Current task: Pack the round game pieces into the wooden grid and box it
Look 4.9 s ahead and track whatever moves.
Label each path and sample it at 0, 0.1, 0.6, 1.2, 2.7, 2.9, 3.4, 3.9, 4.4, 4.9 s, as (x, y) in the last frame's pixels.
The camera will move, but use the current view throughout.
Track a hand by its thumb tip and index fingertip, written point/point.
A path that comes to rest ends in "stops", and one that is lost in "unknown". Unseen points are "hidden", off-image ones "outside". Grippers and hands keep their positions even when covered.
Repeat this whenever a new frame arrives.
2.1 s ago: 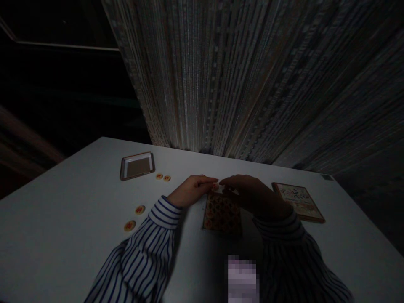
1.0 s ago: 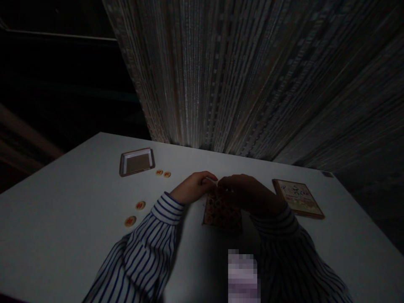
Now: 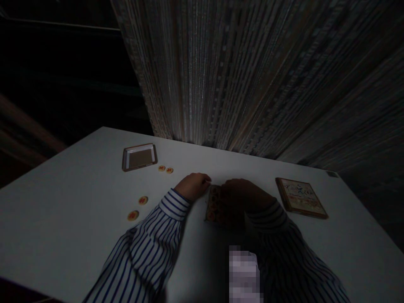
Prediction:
left hand: (208, 184)/(211, 182) (208, 184)/(211, 181) (208, 184)/(211, 182) (209, 185)/(211, 182) (208, 182)/(211, 180) (208, 178)/(210, 179) (208, 176)/(209, 177) (198, 213)/(199, 202) (204, 224)/(212, 218) (203, 225)/(210, 219)
right hand: (222, 195)/(224, 196) (222, 196)/(225, 196) (222, 198)/(223, 196) (223, 197)/(223, 197) (231, 189)/(229, 190) (232, 186)/(232, 188) (250, 207)/(244, 201) (247, 214)/(242, 207) (243, 215)/(236, 208) (242, 215)/(236, 207)

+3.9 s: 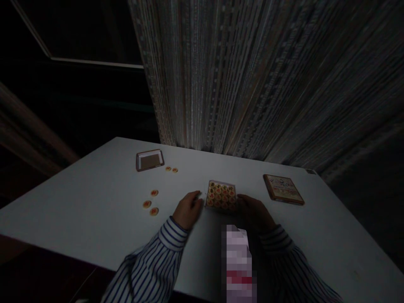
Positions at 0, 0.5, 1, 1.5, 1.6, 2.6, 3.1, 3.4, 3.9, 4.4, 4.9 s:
left hand: (200, 199)/(201, 193) (205, 208)/(211, 204) (204, 208)/(210, 204) (202, 206)/(205, 201) (201, 206)/(205, 201) (200, 207)/(204, 203) (179, 213)/(181, 213) (158, 216)/(158, 213) (155, 218)/(152, 212) (155, 214)/(154, 211) (158, 211)/(157, 201)
right hand: (239, 200)/(235, 197) (236, 201)/(231, 198) (235, 201)/(230, 197) (237, 201)/(234, 198) (238, 200)/(235, 198) (238, 200)/(236, 199) (228, 197)/(227, 196) (211, 197)/(211, 199) (185, 210)/(183, 209) (183, 211)/(181, 209) (188, 208)/(185, 206)

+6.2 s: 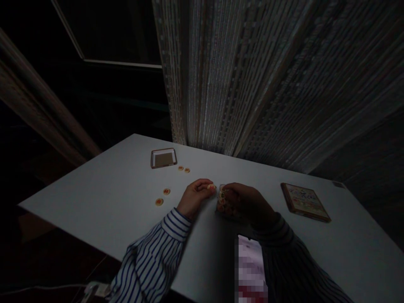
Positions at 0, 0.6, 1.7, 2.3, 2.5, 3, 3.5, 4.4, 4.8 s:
left hand: (217, 190)/(213, 185) (219, 186)/(219, 183) (216, 186)/(217, 187) (216, 191)/(219, 189) (216, 193)/(220, 190) stops
right hand: (227, 193)/(223, 190) (224, 191)/(223, 192) (224, 188)/(223, 190) (224, 191)/(226, 193) (224, 192)/(226, 194) (224, 193)/(225, 193) (224, 192)/(225, 194) (236, 187)/(233, 185) (243, 188)/(242, 188)

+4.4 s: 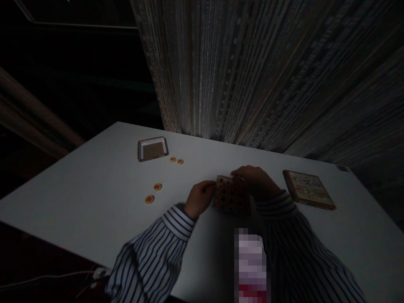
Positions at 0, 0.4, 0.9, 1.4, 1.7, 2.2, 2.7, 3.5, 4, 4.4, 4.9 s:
left hand: (214, 188)/(218, 184) (215, 191)/(219, 185) (216, 192)/(220, 184) (217, 192)/(220, 185) (218, 193)/(220, 185) (218, 192)/(219, 184) (212, 186)/(214, 185) (207, 183)/(206, 182) (193, 190)/(192, 185) (176, 191)/(176, 186) (158, 190)/(157, 185)
right hand: (235, 178)/(232, 176) (243, 179)/(241, 179) (245, 181)/(242, 182) (246, 181)/(242, 182) (245, 181)/(242, 183) (245, 180)/(242, 183) (245, 177)/(243, 179) (236, 177)/(234, 179) (228, 179)/(225, 179) (220, 181)/(216, 181) (215, 182)/(209, 181)

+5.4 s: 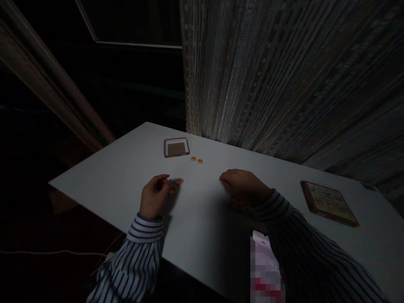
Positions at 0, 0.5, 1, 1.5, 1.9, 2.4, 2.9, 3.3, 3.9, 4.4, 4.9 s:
round wooden game piece with red character: (173, 190) (173, 190) (173, 191) (173, 191) (173, 191) (172, 190) (173, 190) (175, 190) (185, 189) (197, 188) (208, 188)
left hand: (172, 181)/(170, 177) (175, 188)/(171, 182) (176, 192)/(173, 185) (175, 193)/(173, 185) (174, 192)/(172, 185) (175, 191)/(172, 184) (177, 191)/(172, 184) (179, 191)/(174, 183) (191, 190)/(186, 184) (204, 190)/(199, 185) (215, 191)/(210, 186)
right hand: (225, 182)/(221, 182) (216, 186)/(214, 186) (213, 193)/(212, 192) (201, 202)/(198, 200) (197, 201)/(196, 200) (198, 202)/(197, 200) (200, 202)/(199, 199) (204, 201)/(202, 198) (210, 200)/(207, 197) (216, 200)/(213, 196) (223, 199)/(220, 195)

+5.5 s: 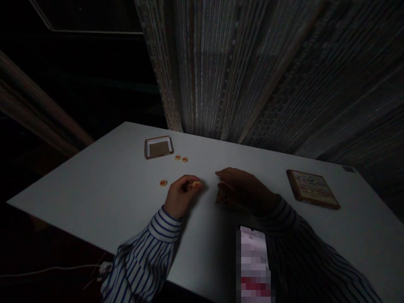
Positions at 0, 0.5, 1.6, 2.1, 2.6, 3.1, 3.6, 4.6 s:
round wooden game piece with red character: (196, 184) (200, 181) (219, 173) (219, 172) (221, 173) (222, 172) (222, 173) hidden
left hand: (203, 186)/(199, 182) (207, 183)/(204, 181) (219, 171)/(220, 166) (218, 171)/(216, 169) (220, 173)/(220, 169) (221, 173)/(220, 171) (220, 174)/(221, 172) (216, 179)/(218, 175)
right hand: (220, 185)/(215, 177) (227, 178)/(222, 168) (237, 170)/(231, 163) (234, 162)/(226, 156) (226, 172)/(221, 167) (223, 175)/(221, 176) (224, 175)/(223, 177) (229, 176)/(227, 175)

